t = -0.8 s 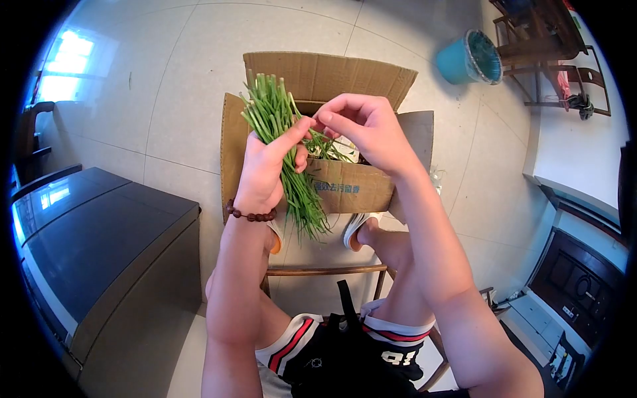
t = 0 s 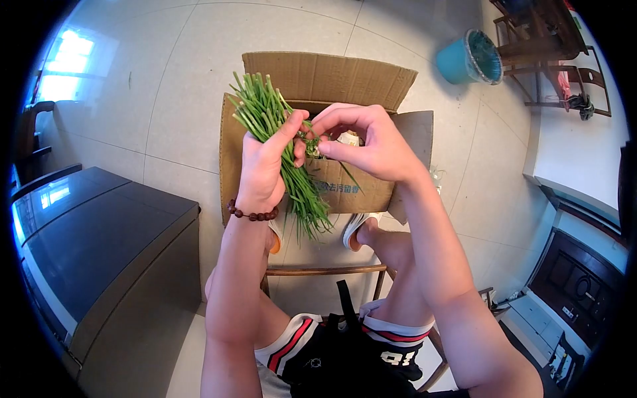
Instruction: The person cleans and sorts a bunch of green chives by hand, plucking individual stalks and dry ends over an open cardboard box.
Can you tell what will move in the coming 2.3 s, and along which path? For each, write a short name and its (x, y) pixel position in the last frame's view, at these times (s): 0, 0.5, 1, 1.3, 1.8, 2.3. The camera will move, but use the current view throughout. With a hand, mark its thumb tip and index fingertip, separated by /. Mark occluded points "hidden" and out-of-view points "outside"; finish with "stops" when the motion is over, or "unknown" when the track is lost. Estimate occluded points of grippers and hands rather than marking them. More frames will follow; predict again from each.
bunch of green chives: (283, 152) (277, 152) (248, 150) (247, 151) (243, 153) (238, 155)
single green chive stalk: (318, 136) (309, 128) (294, 110) (289, 112) (289, 112) (284, 110)
left hand: (296, 115)/(303, 117) (295, 114)/(296, 117) (224, 103)/(235, 100) (218, 104)/(230, 103) (209, 105)/(221, 102) (202, 108)/(212, 104)
right hand: (322, 150)/(318, 138) (315, 142)/(323, 141) (336, 135)/(337, 128) (344, 125)/(333, 117) (360, 127)/(350, 124) (364, 128)/(345, 120)

